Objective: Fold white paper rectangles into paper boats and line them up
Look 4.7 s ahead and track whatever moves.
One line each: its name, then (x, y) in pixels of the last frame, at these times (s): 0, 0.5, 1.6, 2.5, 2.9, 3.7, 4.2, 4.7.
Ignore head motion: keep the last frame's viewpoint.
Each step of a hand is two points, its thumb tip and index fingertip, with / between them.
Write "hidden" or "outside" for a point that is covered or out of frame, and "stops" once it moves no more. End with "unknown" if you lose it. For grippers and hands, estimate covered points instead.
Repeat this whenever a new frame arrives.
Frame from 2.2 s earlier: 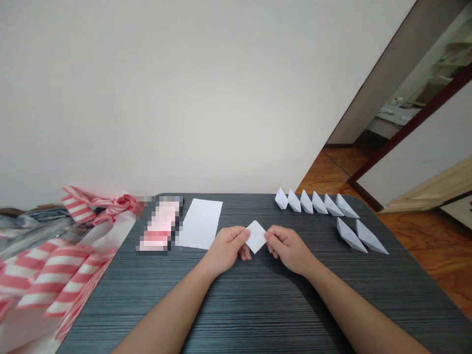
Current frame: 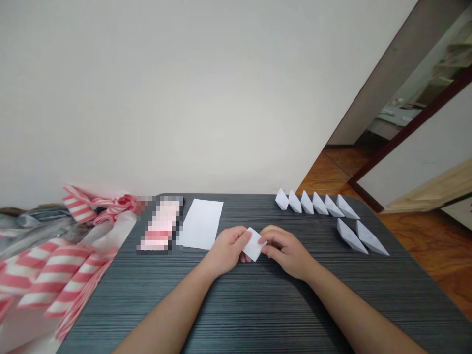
left hand: (253, 232)/(255, 246) (253, 233)/(261, 239) (256, 238)/(262, 241) (258, 240)/(260, 246) (258, 242)/(258, 252) (257, 237)/(258, 249) stops
right hand: (263, 249)/(259, 246) (268, 239)/(264, 245) (269, 235)/(269, 243) (266, 237)/(269, 249) (264, 240)/(268, 253) (262, 242)/(268, 254) (263, 242)/(270, 254) (266, 239)/(273, 252)

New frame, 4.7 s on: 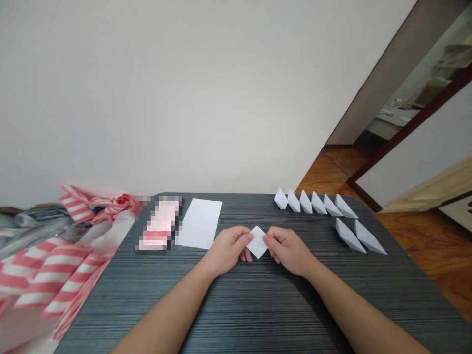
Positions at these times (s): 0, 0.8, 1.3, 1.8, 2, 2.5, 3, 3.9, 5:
left hand: (255, 235)/(257, 244) (253, 233)/(255, 241) (256, 241)/(256, 249) (251, 232)/(253, 238) (251, 233)/(253, 237) (254, 236)/(255, 232) (253, 234)/(257, 247) (256, 239)/(255, 248) (255, 236)/(255, 243)
right hand: (265, 238)/(272, 251) (266, 235)/(273, 252) (264, 238)/(270, 255) (267, 236)/(272, 253) (266, 238)/(271, 254) (268, 240)/(257, 237) (266, 237)/(258, 239) (265, 238)/(256, 236) (260, 253)/(252, 249)

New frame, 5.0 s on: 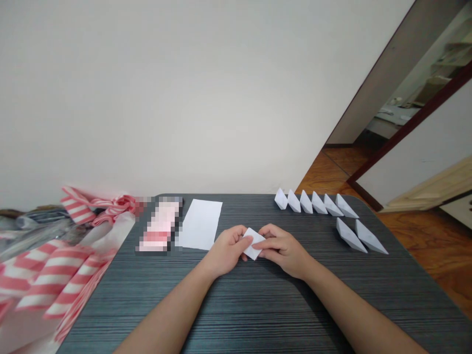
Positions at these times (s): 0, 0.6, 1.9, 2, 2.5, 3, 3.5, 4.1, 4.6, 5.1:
folded white paper boat: (253, 244) (255, 238) (253, 239) (252, 239) (256, 236) (256, 234) (253, 241) (252, 239) (253, 243) (255, 244)
left hand: (255, 237)/(256, 244) (259, 244)/(262, 246) (258, 243)/(259, 252) (258, 243)/(258, 252) (257, 238)/(259, 248) (254, 235)/(258, 244) (255, 235)/(256, 248) (258, 244)/(259, 256) (253, 233)/(254, 240) (253, 234)/(253, 242)
right hand: (261, 254)/(253, 249) (264, 240)/(265, 243) (260, 245)/(264, 253) (261, 243)/(265, 253) (264, 239)/(268, 249) (264, 237)/(269, 246) (262, 241)/(267, 253) (263, 239)/(267, 250) (264, 238)/(267, 249) (261, 245)/(260, 243)

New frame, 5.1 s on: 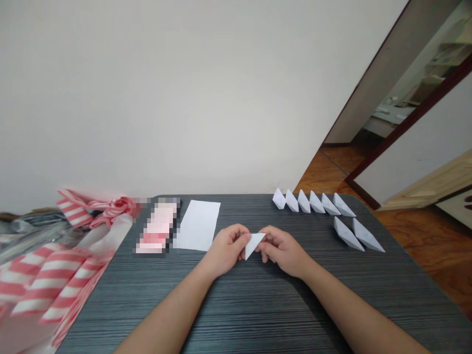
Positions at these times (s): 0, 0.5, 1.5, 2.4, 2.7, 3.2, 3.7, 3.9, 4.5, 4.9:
left hand: (252, 235)/(252, 242) (255, 239)/(255, 242) (258, 241)/(257, 238) (255, 239)/(256, 232) (256, 242)/(255, 237) (257, 245)/(258, 250) (257, 247)/(259, 255) stops
right hand: (260, 245)/(259, 243) (260, 242)/(258, 243) (261, 242)/(255, 233) (263, 243)/(252, 233) (261, 240)/(259, 243) (261, 240)/(262, 252) (259, 242)/(263, 251) (260, 241)/(260, 248) (260, 241)/(259, 247) (260, 239)/(260, 243)

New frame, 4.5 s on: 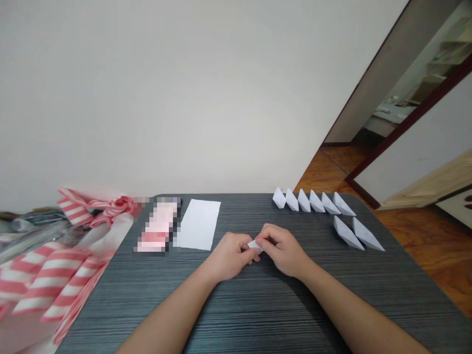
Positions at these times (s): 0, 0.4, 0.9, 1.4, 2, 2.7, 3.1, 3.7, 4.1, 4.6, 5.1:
folded white paper boat: (255, 245) (255, 241) (257, 245) (254, 242) (255, 244) (255, 246) (252, 232) (254, 231) (255, 231) (256, 234) (255, 238)
left hand: (259, 251)/(259, 259) (258, 247)/(259, 255) (258, 240)/(258, 252) (254, 235)/(256, 248) (254, 236)/(255, 245) (252, 234)/(253, 244) (242, 223)/(243, 227) (240, 223)/(240, 226) (243, 226)/(243, 228) (251, 232)/(250, 236) (255, 240)/(255, 247)
right hand: (260, 240)/(259, 247) (260, 238)/(260, 243) (260, 238)/(265, 247) (261, 239)/(267, 249) (261, 239)/(268, 249) (260, 238)/(263, 247) (266, 230)/(264, 231) (265, 232)/(264, 231) (267, 230)/(266, 235) (266, 232)/(265, 238) (263, 237)/(262, 243)

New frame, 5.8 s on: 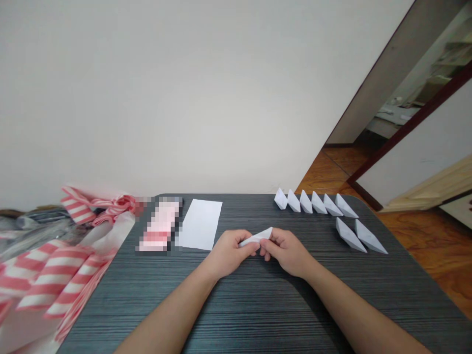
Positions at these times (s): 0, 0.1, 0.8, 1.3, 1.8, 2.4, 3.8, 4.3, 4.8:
left hand: (258, 243)/(256, 253) (258, 245)/(257, 256) (258, 244)/(255, 257) (258, 242)/(256, 255) (256, 239)/(258, 256) (259, 244)/(259, 254) (253, 237)/(256, 243) (253, 240)/(256, 246) (252, 238)/(253, 246)
right hand: (262, 242)/(262, 250) (262, 242)/(261, 249) (262, 241)/(265, 251) (269, 232)/(268, 246) (275, 226)/(273, 240) (262, 241)/(264, 253) (265, 238)/(262, 244) (265, 240)/(264, 247) (264, 240)/(261, 241)

